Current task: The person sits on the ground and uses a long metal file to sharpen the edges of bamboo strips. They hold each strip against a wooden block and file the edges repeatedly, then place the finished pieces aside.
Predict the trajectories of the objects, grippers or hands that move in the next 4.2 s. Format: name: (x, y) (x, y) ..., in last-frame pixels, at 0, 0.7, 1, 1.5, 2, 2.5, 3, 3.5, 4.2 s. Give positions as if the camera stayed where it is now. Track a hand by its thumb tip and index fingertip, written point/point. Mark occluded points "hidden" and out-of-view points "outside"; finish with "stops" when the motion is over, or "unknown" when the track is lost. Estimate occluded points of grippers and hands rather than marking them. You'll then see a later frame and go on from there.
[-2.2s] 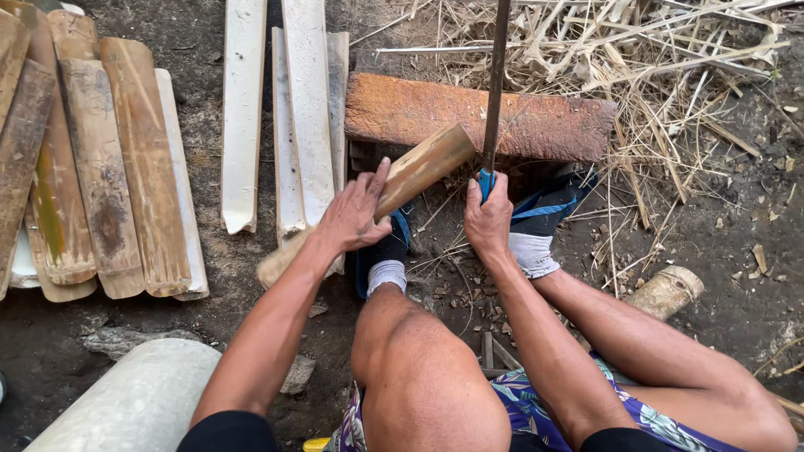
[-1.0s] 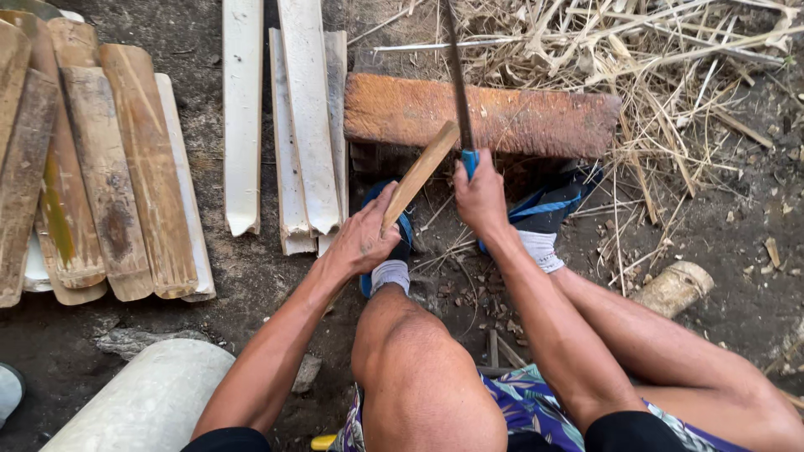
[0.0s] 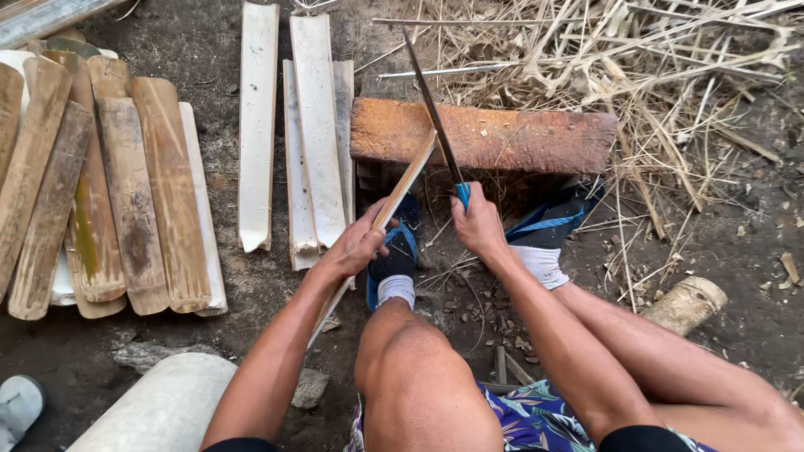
machete with blue handle: (438, 126) (443, 115) (434, 142) (369, 169) (318, 187) (322, 171) (352, 166) (468, 198) (786, 298)
split bamboo strip: (374, 229) (382, 225) (349, 241) (303, 274) (119, 245) (104, 243) stops
split bamboo strip with white inside: (258, 126) (258, 126) (258, 126) (258, 126) (258, 126) (258, 126) (190, 149) (146, 166) (543, 183)
left hand: (382, 237)/(387, 193) (384, 239)/(388, 199) (378, 256)/(362, 203) (327, 280)/(285, 241) (161, 241)/(106, 211) (291, 208)/(265, 185) (256, 223)/(252, 223) (340, 236)/(246, 162) (590, 250)/(587, 173)
right hand: (454, 196)/(464, 190) (453, 187)/(465, 182) (455, 208)/(468, 205) (421, 234)/(431, 219) (384, 241)/(393, 223) (373, 225)/(384, 210) (404, 241)/(414, 228) (494, 292)/(502, 273) (674, 420)/(712, 368)

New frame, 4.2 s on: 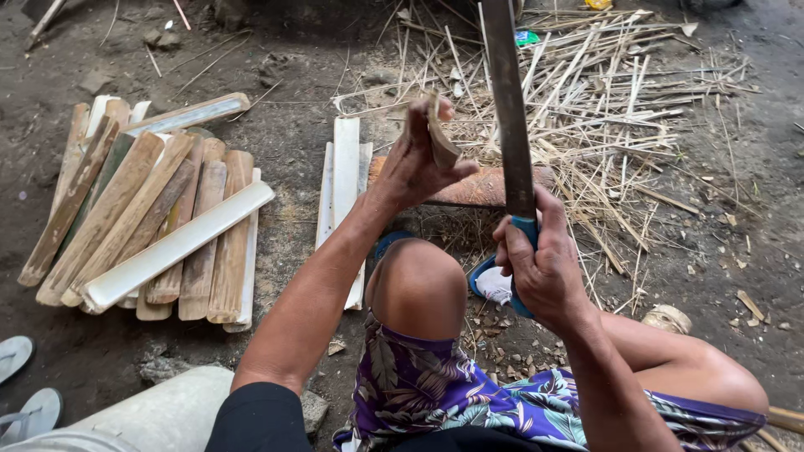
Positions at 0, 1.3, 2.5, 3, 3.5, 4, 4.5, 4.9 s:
machete with blue handle: (513, 126) (512, 105) (444, 174) (441, 159) (440, 152) (444, 156) (439, 131) (453, 158)
split bamboo strip with white inside: (441, 138) (490, 148) (447, 179) (442, 141) (425, 105) (415, 100) (406, 103) (420, 97)
left hand: (473, 175)/(439, 105) (507, 197)/(487, 112) (426, 96)/(398, 125) (411, 73)/(436, 61) (423, 70)/(426, 32) (418, 64)/(411, 19) (394, 59)/(393, 21) (416, 53)/(420, 28)
right hand: (508, 227)/(521, 194) (528, 203)/(553, 193) (482, 210)/(493, 214) (464, 205)/(474, 212) (446, 204)/(453, 190) (452, 207)/(460, 202) (457, 203)/(463, 200) (460, 204)/(466, 202)

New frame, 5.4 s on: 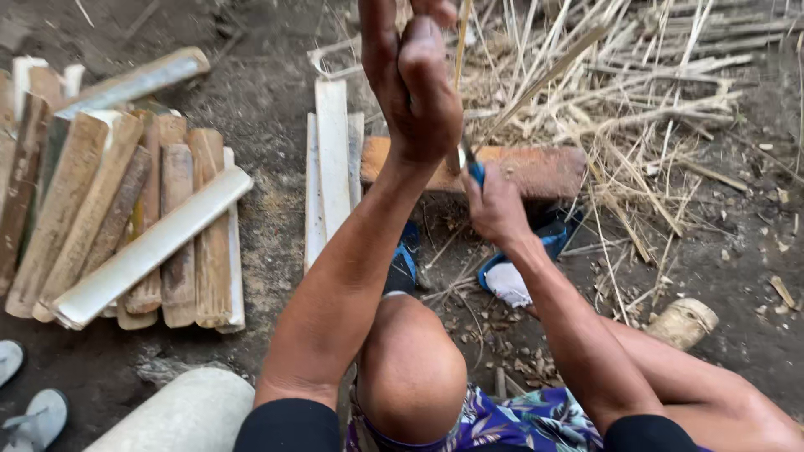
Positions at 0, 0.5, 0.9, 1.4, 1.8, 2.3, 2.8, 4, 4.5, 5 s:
machete with blue handle: (462, 144) (463, 184) (506, 187) (464, 159) (485, 198) (471, 181) (446, 153) (452, 141) (484, 193) (485, 196)
split bamboo strip with white inside: (436, 88) (409, 100) (412, 149) (434, 197) (410, 181) (402, 174) (409, 151) (422, 146) (414, 153) (400, 120)
left hand: (422, 42)/outside (376, 42)/(374, 14) (361, 99)/(361, 77) (442, 169)/(432, 148) (374, 139)/(374, 123) (337, 115)/(340, 97) (444, 163)/(412, 112) (415, 106)/(375, 100) (391, 120)/(345, 92) (343, 82)/(321, 55)
right hand: (473, 188)/(481, 190) (477, 231)/(487, 235) (505, 254)/(515, 244) (481, 265)/(491, 247) (486, 243)/(496, 240) (465, 233)/(477, 227) (465, 265)/(474, 253) (450, 221)/(463, 214) (483, 238)/(494, 236) (485, 254)/(494, 253)

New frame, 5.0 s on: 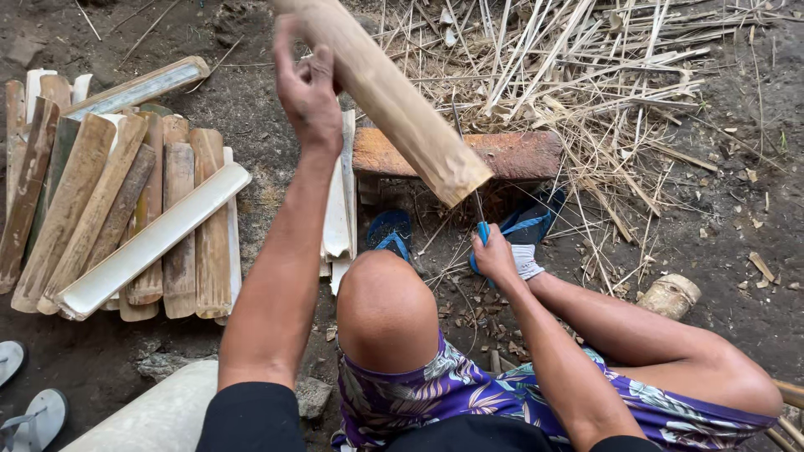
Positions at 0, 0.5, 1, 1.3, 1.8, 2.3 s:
machete with blue handle: (472, 178) (477, 180) (427, 122) (451, 156) (450, 151) (443, 154)
split bamboo strip with white inside: (383, 94) (373, 85) (378, 105) (369, 113) (362, 110) (341, 104)
left hand: (328, 57)/(308, 36) (404, 112)/(400, 111) (334, 72)/(376, 57) (316, 79)/(356, 60) (289, 74)/(322, 51) (304, 81)/(284, 36)
right hand: (475, 234)/(484, 234) (476, 240)/(483, 244) (452, 214)/(461, 195) (457, 206)/(467, 199) (448, 201)/(461, 196) (449, 206)/(461, 202)

